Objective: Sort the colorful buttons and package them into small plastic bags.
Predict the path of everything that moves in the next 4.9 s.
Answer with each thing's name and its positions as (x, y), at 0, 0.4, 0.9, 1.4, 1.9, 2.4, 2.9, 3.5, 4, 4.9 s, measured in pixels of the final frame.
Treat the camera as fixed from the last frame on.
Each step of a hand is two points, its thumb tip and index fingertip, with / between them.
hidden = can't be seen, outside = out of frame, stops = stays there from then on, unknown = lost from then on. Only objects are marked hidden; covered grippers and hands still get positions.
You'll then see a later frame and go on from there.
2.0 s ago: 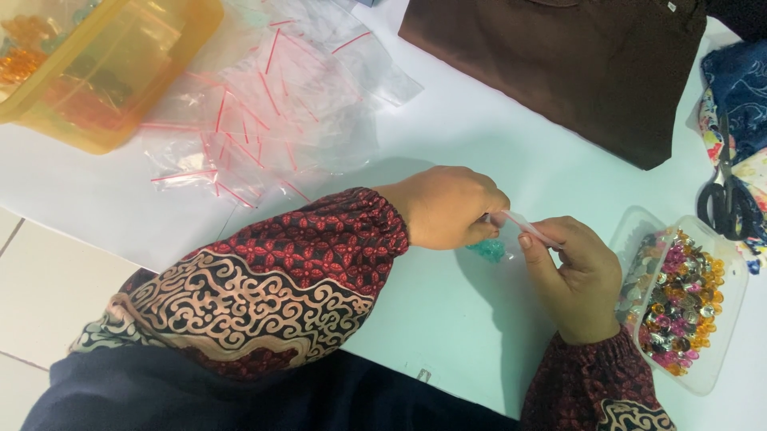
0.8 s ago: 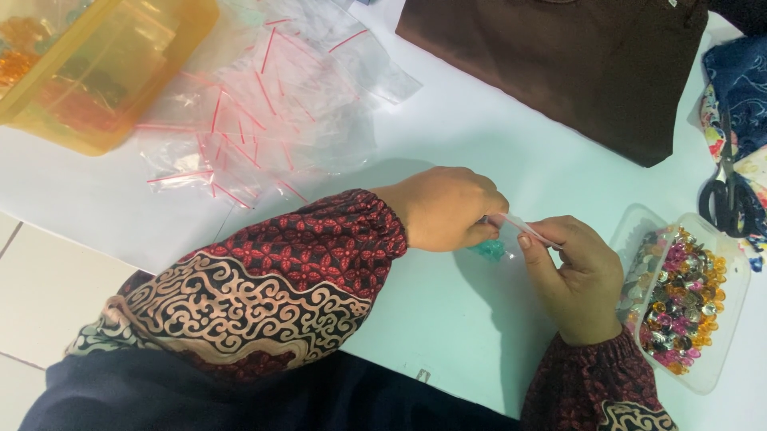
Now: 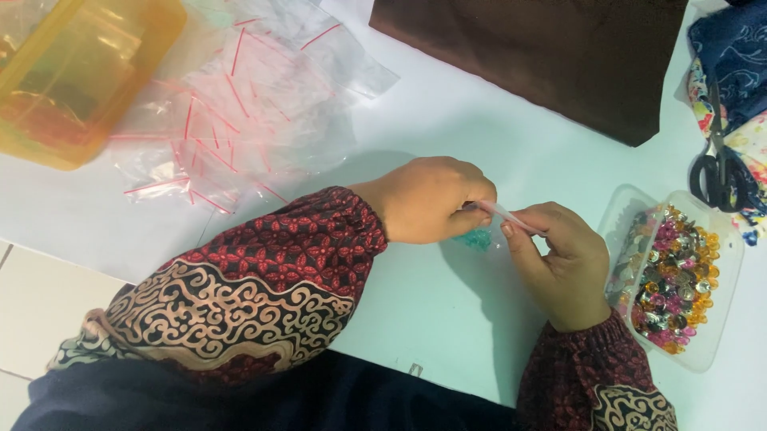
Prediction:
left hand: (483, 214)/(477, 214) (488, 209)/(480, 218) (483, 211)/(483, 214) (485, 208)/(482, 214) (484, 209)/(476, 219) (481, 207)/(470, 218) (473, 217)/(485, 220) (473, 218)/(482, 220) (468, 225)/(476, 229) (466, 225)/(476, 228)
right hand: (507, 220)/(506, 217) (493, 229)/(503, 213) (504, 222)/(506, 217) (502, 222)/(504, 214) (502, 224)/(503, 219) (503, 224)/(503, 222) (503, 228)/(506, 224) (502, 228)/(506, 225) (495, 234)/(494, 232) (492, 232)/(492, 230)

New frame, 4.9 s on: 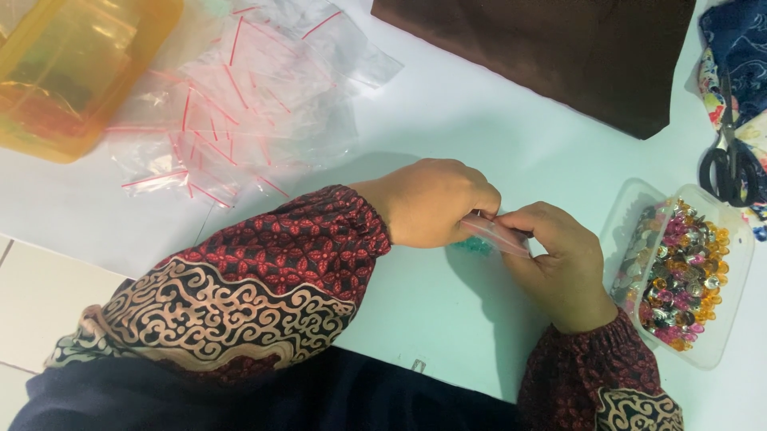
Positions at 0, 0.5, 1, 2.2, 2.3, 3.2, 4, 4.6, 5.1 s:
left hand: (470, 221)/(480, 224) (467, 220)/(478, 225) (468, 221)/(479, 224) (485, 202)/(467, 212) (485, 204)/(470, 213) stops
right hand: (496, 228)/(497, 226) (495, 228)/(497, 225) (497, 226)/(496, 222) (509, 222)/(507, 213) (509, 222)/(507, 213) (506, 223)/(505, 214) (502, 224)/(501, 219) stops

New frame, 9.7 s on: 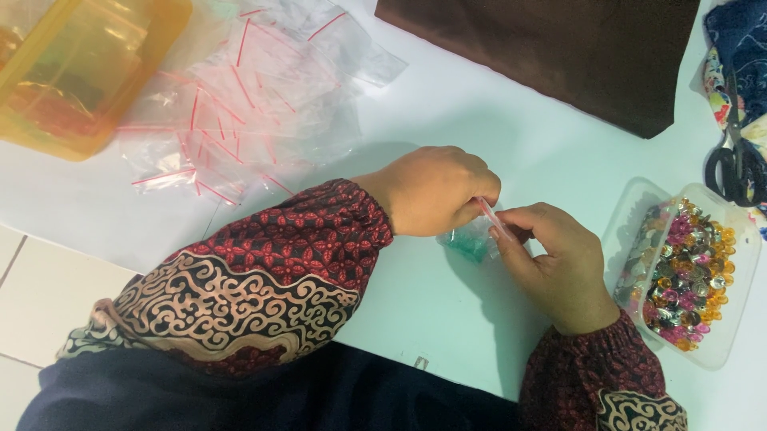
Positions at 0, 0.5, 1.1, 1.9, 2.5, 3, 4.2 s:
small zip bag of teal buttons: (477, 233) (477, 233) (482, 228) (487, 219) (476, 230) (476, 232) (485, 231)
left hand: (477, 203)/(486, 207) (477, 203)/(486, 207) (482, 199)/(475, 208) (466, 198)/(483, 194) (468, 207)/(476, 207) (457, 208)/(461, 211) (473, 228)/(476, 212)
right hand: (497, 225)/(498, 222) (496, 224)/(496, 221) (512, 221)/(507, 219) (507, 223)/(513, 212) (501, 229)/(500, 219) (498, 226)/(495, 225) (507, 221)/(502, 219)

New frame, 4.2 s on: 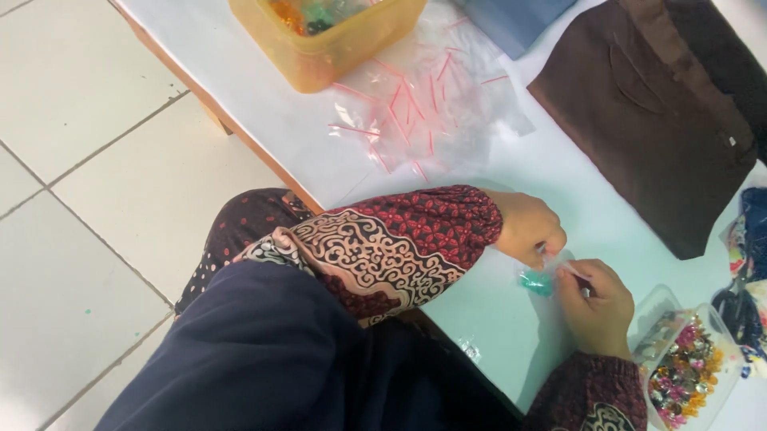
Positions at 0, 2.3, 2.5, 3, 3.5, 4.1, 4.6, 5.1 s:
left hand: (542, 267)/(544, 257) outside (508, 325)/(498, 333) unknown
right hand: (566, 273)/(561, 271) (522, 259)/(514, 261) (542, 267)/(536, 268) unknown

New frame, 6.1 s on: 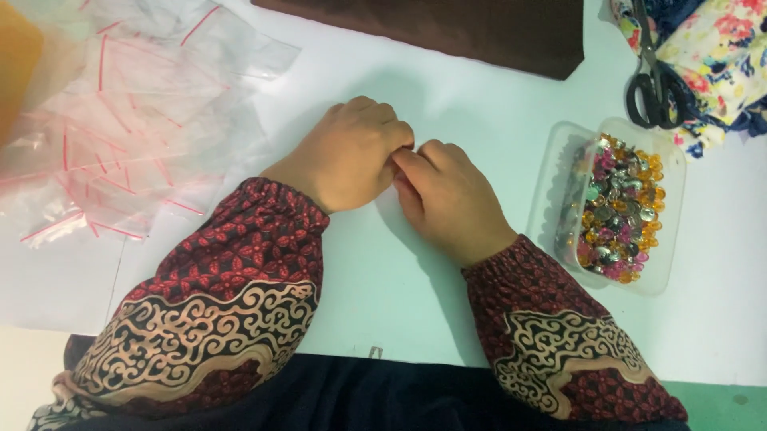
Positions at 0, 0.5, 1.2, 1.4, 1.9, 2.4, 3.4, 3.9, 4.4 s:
left hand: (392, 166)/(396, 151) (411, 172)/(411, 157) (582, 271)/(615, 222) (553, 258)/(576, 216) (546, 262)/(572, 220) (545, 262)/(576, 215) (546, 257)/(580, 212) (546, 257)/(582, 213) (569, 226)/(593, 211)
right hand: (402, 181)/(398, 159) (433, 215)/(426, 185) (681, 160)/(667, 142) (625, 185)/(605, 158) (600, 250)/(555, 240) (604, 257)/(566, 257) (619, 231)/(608, 228) (613, 228)/(607, 230) (638, 217)/(626, 218)

